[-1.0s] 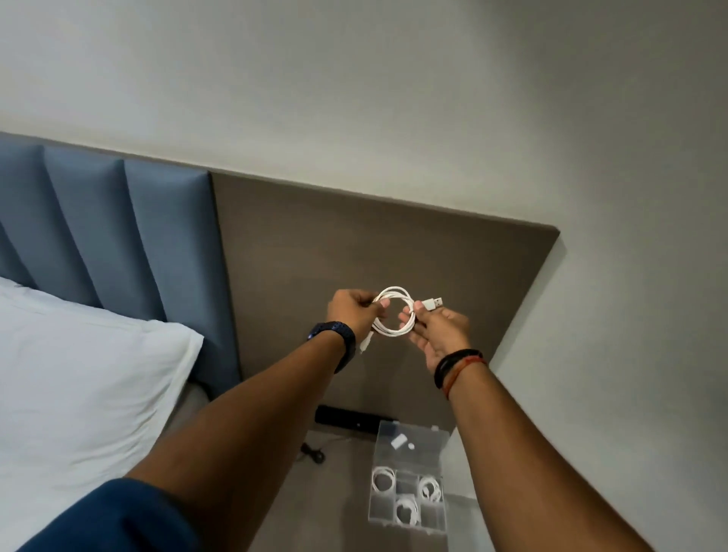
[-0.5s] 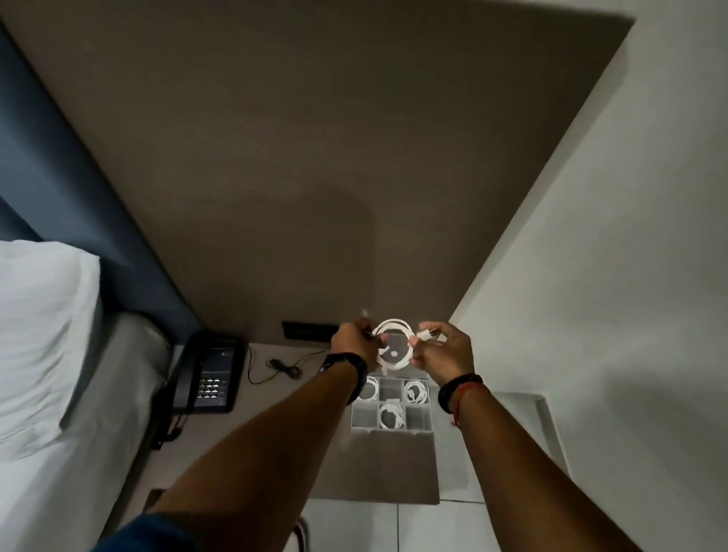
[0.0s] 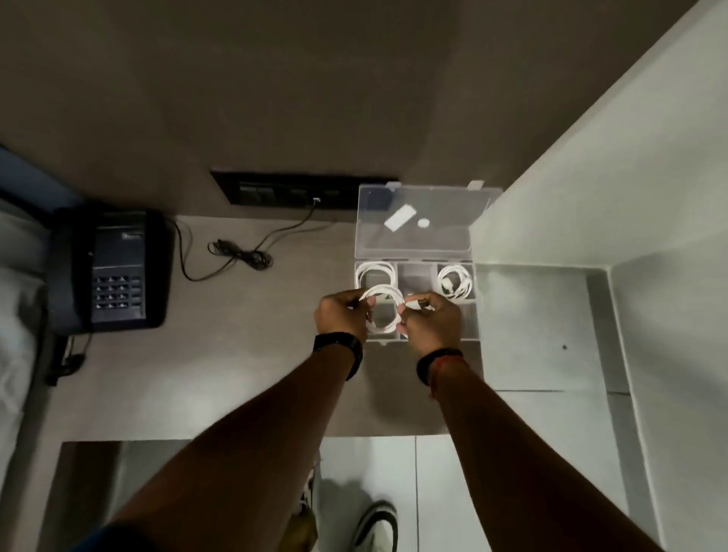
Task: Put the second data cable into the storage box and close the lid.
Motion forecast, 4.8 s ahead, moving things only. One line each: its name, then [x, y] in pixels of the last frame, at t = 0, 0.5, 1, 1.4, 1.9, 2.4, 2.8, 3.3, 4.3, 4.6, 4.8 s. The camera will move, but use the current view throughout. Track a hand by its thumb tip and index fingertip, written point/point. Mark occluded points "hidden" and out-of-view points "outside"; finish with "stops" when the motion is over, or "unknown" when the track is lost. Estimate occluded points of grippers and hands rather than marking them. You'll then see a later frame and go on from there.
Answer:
coiled white data cable: [382, 308] [381, 315] [388, 310] [393, 312] [392, 316] [390, 323] [396, 323] [406, 323] [381, 335] stops
left hand: [372, 301]/[375, 298] [370, 302]/[364, 300] [375, 331]/[372, 302] [379, 331]/[379, 304] [378, 322]/[376, 307] [383, 335]/[383, 310] [382, 329]/[380, 313] [405, 328]/[406, 308] [408, 313]/[412, 302] [404, 325]/[419, 305] [401, 325]/[418, 301]
right hand: [399, 312]/[402, 305] [394, 316]/[393, 312] [408, 313]/[404, 308] [410, 313]/[408, 297] [420, 312]/[412, 312] [417, 322]/[414, 319] [435, 297]/[444, 286] [433, 327]/[424, 330] [412, 322]/[411, 320] [421, 322]/[428, 327] [419, 325]/[429, 318]

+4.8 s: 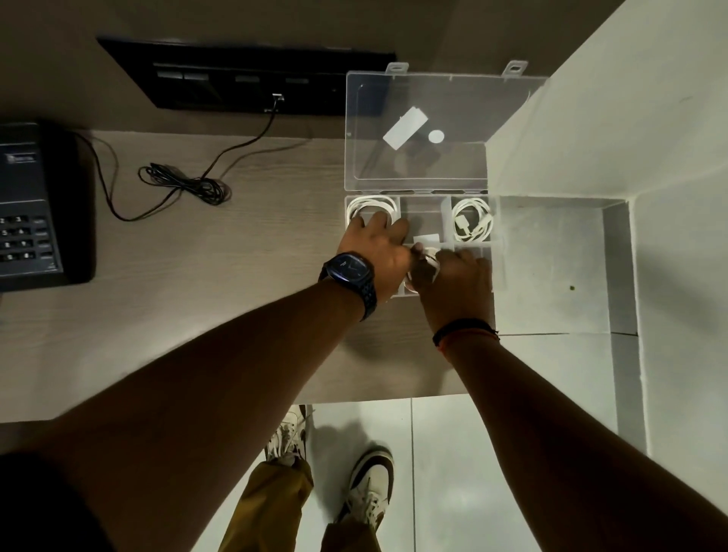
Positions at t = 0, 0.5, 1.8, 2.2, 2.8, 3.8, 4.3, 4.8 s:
clear plastic storage box with hinged lid: [420, 213] [420, 213] [422, 273] [417, 266] [411, 271] [407, 274] [406, 275] [409, 213]
coiled white data cable: [425, 267] [406, 269] stops
left hand: [399, 274]/[419, 243] [392, 239]/[398, 226] [358, 263]/[338, 228] [368, 303]/[371, 254] [369, 307]/[372, 256] [363, 306]/[364, 259] [355, 306]/[357, 272] [370, 240]/[372, 198]
right hand: [420, 272]/[432, 263] [407, 258]/[419, 263] [448, 324]/[456, 307] [447, 316]/[457, 283] [454, 321]/[460, 281] [453, 313]/[463, 295] [454, 310]/[460, 291] [431, 272]/[460, 221]

